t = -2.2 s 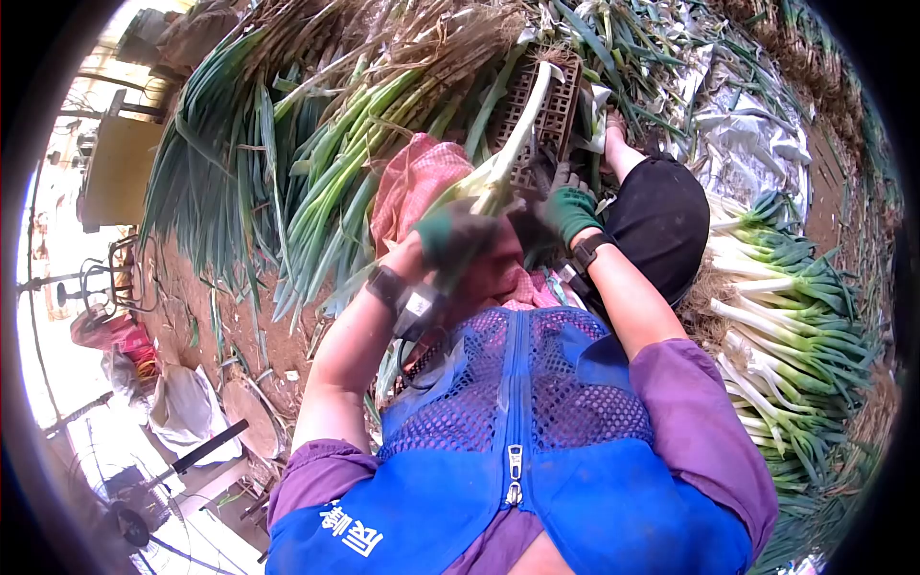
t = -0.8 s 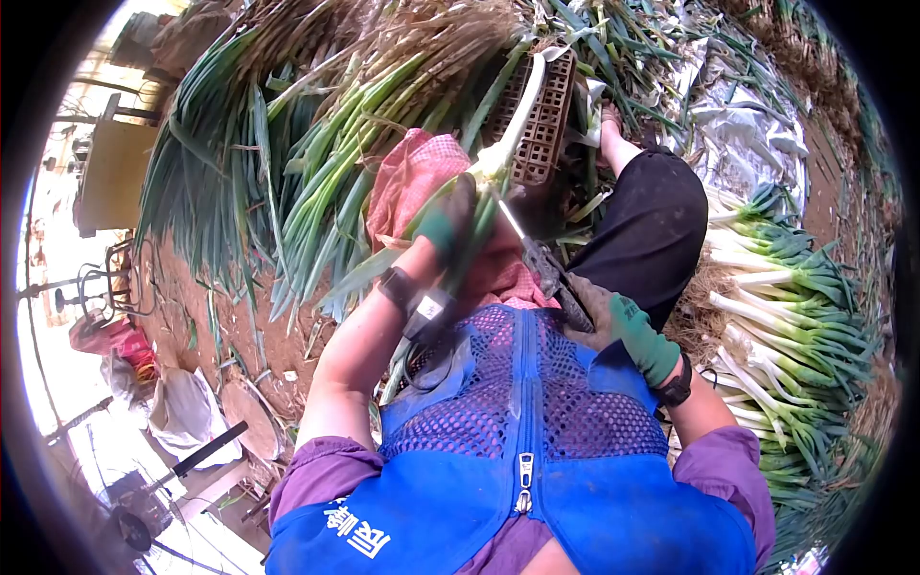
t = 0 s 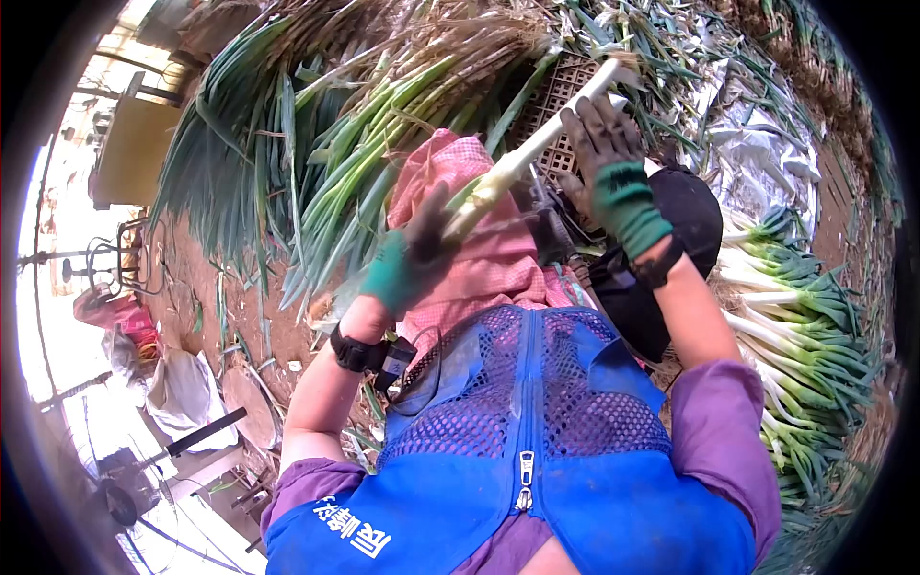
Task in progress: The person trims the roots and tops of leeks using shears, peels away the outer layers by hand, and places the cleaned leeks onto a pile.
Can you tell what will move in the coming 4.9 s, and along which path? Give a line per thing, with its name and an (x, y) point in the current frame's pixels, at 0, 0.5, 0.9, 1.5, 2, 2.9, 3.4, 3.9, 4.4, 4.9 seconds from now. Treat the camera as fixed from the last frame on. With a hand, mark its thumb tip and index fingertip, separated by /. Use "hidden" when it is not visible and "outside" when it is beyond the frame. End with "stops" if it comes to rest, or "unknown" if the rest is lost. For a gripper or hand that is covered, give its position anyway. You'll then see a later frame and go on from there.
metal air-blow gun with hose: (548, 230) (548, 230) (548, 230) (548, 230) (524, 174) (554, 193) (594, 205) (606, 216) (565, 242) (553, 179)
thick white-stemmed leek: (471, 208) (502, 103) (712, 76) outside hidden hidden hidden hidden hidden hidden
slender leek with bent leaves: hidden hidden hidden hidden hidden (353, 117) (466, 159) (498, 175) (504, 195) (505, 198)
left hand: (452, 251)/(440, 188) (410, 184)/(333, 119) (416, 168)/(388, 136) (403, 106)/(385, 86) (412, 117)/(389, 96) (376, 91)/(369, 94) (498, 161)/(471, 146) (528, 183)/(515, 160) (524, 197)/(518, 203) (511, 201)/(510, 214)
right hand: (566, 173)/(565, 108) (630, 154)/(639, 143) (737, 216)/(735, 225) unknown

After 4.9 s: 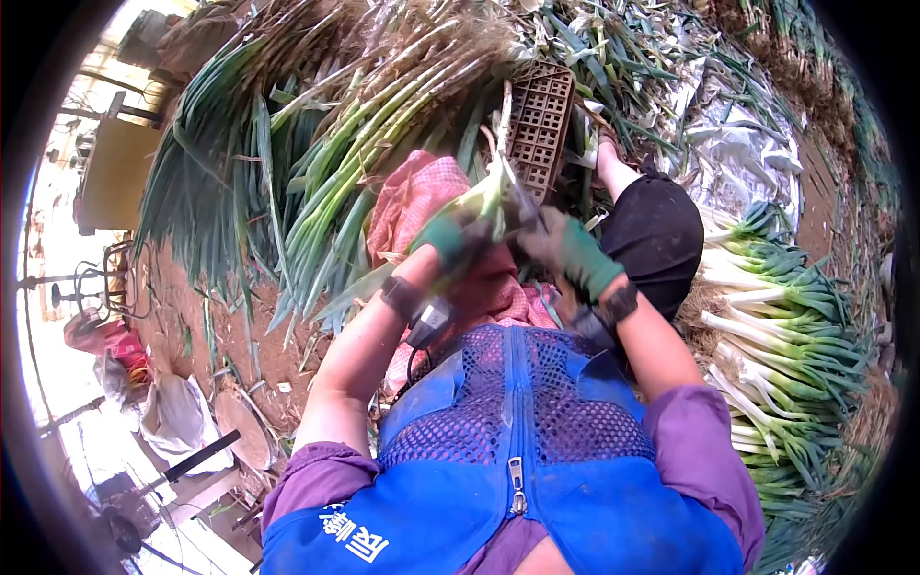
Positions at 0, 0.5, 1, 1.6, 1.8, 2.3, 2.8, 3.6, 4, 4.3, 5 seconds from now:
metal air-blow gun with hose: (525, 203) (534, 258) (524, 154) (526, 164) (529, 163) (529, 221) (543, 218) (530, 251) (528, 192) (530, 228) (530, 228)
slender leek with bent leaves: (482, 216) (486, 213) (490, 239) (489, 243) (483, 243) (494, 260) stops
thin long-leaved leek: hidden hidden hidden hidden hidden (355, 144) (370, 140) (477, 220) (482, 224) (494, 218) (505, 236)
left hand: (486, 221)/(486, 233) (500, 215)/(498, 227) (491, 243)/(489, 243) (480, 272)/(481, 280) (479, 262)/(486, 278) (381, 169)/(370, 152) (417, 144)/(409, 140) (486, 220)/(474, 199) (479, 242)/(477, 210) (492, 246)/(487, 216) (499, 263)/(494, 222)
right hand: (523, 234)/(538, 222) (534, 296)/(542, 279) (519, 173)/(524, 170) (517, 180)/(525, 176) (526, 185)/(534, 185) (524, 263)/(550, 226) (532, 246)/(546, 232) (535, 308)/(540, 267) (516, 218)/(532, 204) (526, 266)/(539, 239) (532, 264)/(543, 235)

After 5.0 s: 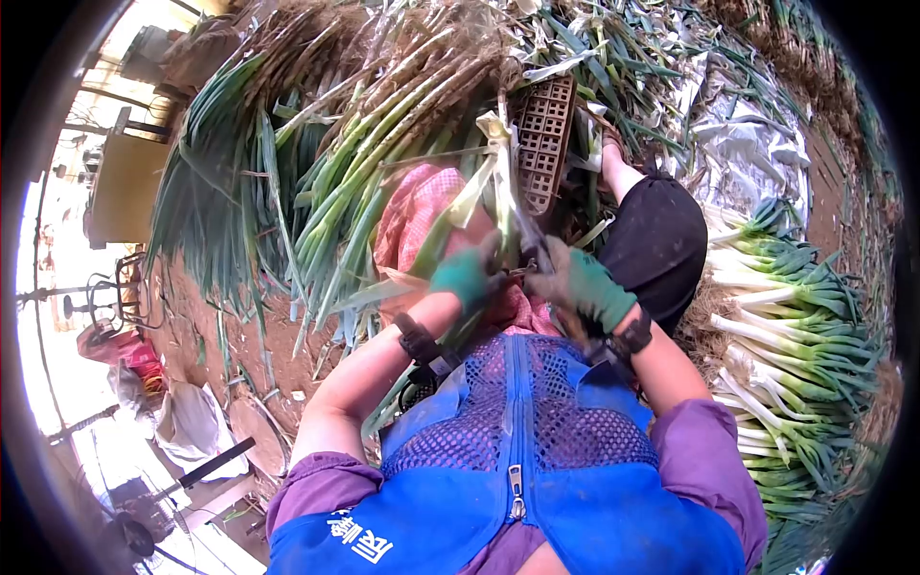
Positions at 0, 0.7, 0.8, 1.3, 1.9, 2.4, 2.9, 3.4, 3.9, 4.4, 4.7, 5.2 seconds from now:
metal air-blow gun with hose: (530, 239) (535, 193) (534, 214) (533, 178) (532, 172) (561, 210) (554, 226) (558, 232) (527, 267) (536, 214) (531, 257) (533, 196)
thin long-leaved leek: (500, 252) (506, 258) (503, 256) (503, 258) (498, 256) (440, 241) (440, 241) (440, 241) hidden hidden hidden hidden
medium green-topped leek: hidden hidden hidden hidden hidden hidden (345, 182) (439, 197) (464, 212) (477, 213) (476, 211) (487, 217)
left hand: (502, 274)/(496, 233) (516, 304)/(498, 264) (515, 305)/(498, 264) (513, 305)/(500, 266) (514, 301)/(498, 271) (434, 199)/(429, 182) (363, 189)/(346, 183) (449, 202)/(436, 195) (478, 218)/(470, 212) (488, 222)/(472, 217) (487, 218)/(473, 213) (499, 230)/(478, 219)
right hand: (533, 275)/(545, 244) (537, 228)/(555, 205) (534, 249)/(552, 221) (534, 203)/(550, 188) (537, 197)/(553, 180) (556, 239)/(573, 220) (546, 261)/(570, 242) (550, 265)/(568, 245) (531, 318)/(536, 281) (527, 244)/(545, 232) (533, 300)/(538, 270) (526, 228)/(537, 215)

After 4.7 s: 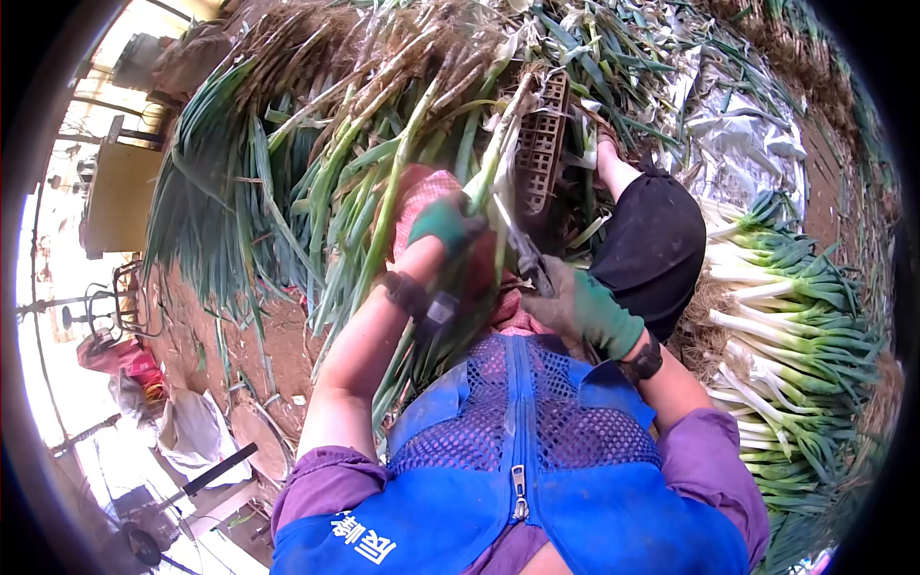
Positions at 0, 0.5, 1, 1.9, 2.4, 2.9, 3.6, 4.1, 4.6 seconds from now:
metal air-blow gun with hose: (528, 259) (528, 197) (539, 166) (526, 192) (552, 234) (557, 230) (555, 229) (535, 244) (524, 206)
medium green-topped leek: (471, 213) (482, 218) (481, 235) (459, 234) (447, 230) stops
large leek with bushy roots: (390, 198) (390, 198) (390, 198) (390, 198) (390, 192) (400, 191) (442, 192) (457, 201) (465, 205)
left hand: (482, 220)/(468, 215) (494, 232)/(473, 221) (492, 255)/(475, 233) (473, 235)/(484, 237) (409, 197)/(387, 181) (421, 195)/(407, 202) (461, 194)/(459, 188) (469, 207)/(470, 197) (465, 221)/(464, 210)
right hand: (530, 302)/(535, 272) (522, 229)/(533, 215) (534, 190)/(551, 183) (525, 217)/(532, 215) (544, 266)/(555, 255) (548, 261)/(554, 256) (545, 259)/(555, 261) (532, 303)/(535, 273) (514, 238)/(522, 227)

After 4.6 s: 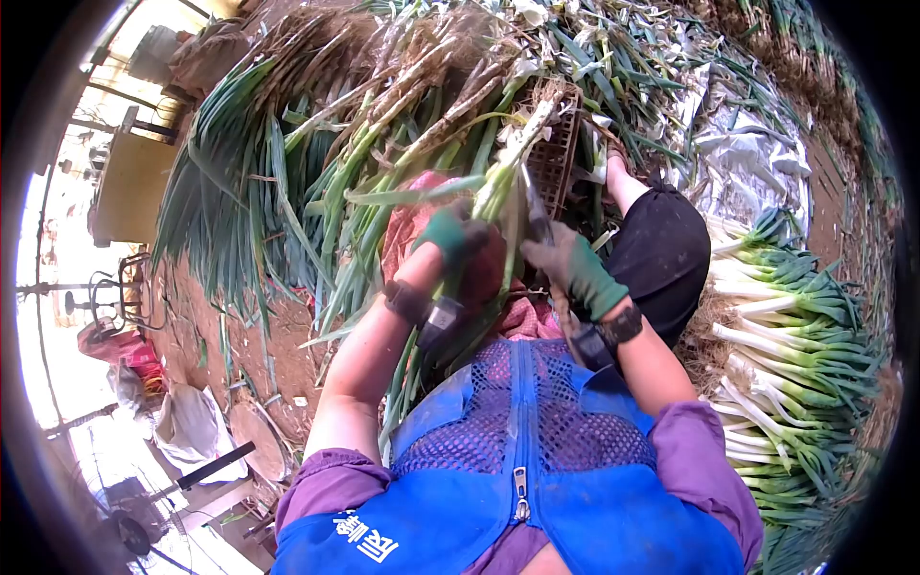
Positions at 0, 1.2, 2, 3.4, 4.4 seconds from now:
metal air-blow gun with hose: (536, 216) (559, 141) (551, 164) (558, 225) (564, 234)
large leek with bushy roots: (479, 213) (480, 205) (471, 216) (457, 210) hidden
long leek with dark green leaves: hidden hidden hidden (373, 169) (496, 218)
left hand: (479, 228)/(478, 218) (480, 230)/(477, 218) (477, 234)/(475, 221) (393, 166)/(379, 143) (505, 253)/(487, 213)
right hand: (526, 246)/(534, 236) (545, 160)/(561, 174) (537, 185)/(542, 189) (547, 251)/(557, 234) (549, 260)/(556, 249)

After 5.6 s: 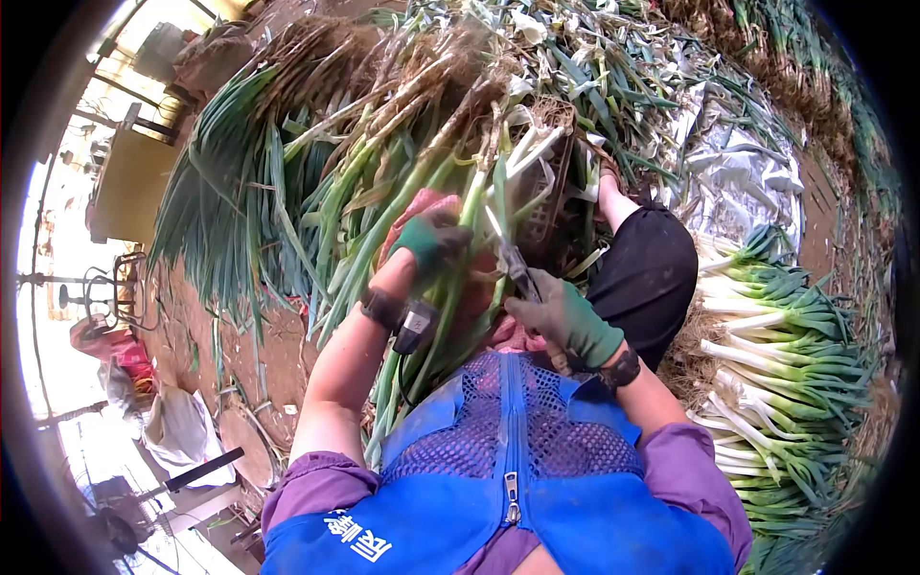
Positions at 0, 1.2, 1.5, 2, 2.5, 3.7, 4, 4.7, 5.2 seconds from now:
metal air-blow gun with hose: (513, 262) (514, 217) (515, 228) (512, 227) (503, 181) (498, 176) (512, 164) hidden hidden
long leek with dark green leaves: (463, 237) (462, 238) (457, 237) (447, 250) (443, 262) (444, 257) (429, 258) (449, 216) (448, 203)
left hand: (470, 233)/(467, 229) (468, 247)/(472, 243) (463, 251)/(470, 246) (449, 287)/(457, 270) (450, 278)/(454, 286) (446, 282)/(450, 285) (433, 285)/(436, 275) (468, 227)/(446, 210) (463, 222)/(456, 209)
right hand: (512, 305)/(515, 286) (500, 239)/(508, 235) (502, 248)/(512, 247) (501, 255)/(510, 252) (490, 204)/(501, 201) (493, 201)/(502, 204) (503, 185)/(515, 189) (507, 201)/(508, 194) (509, 175)/(492, 170)

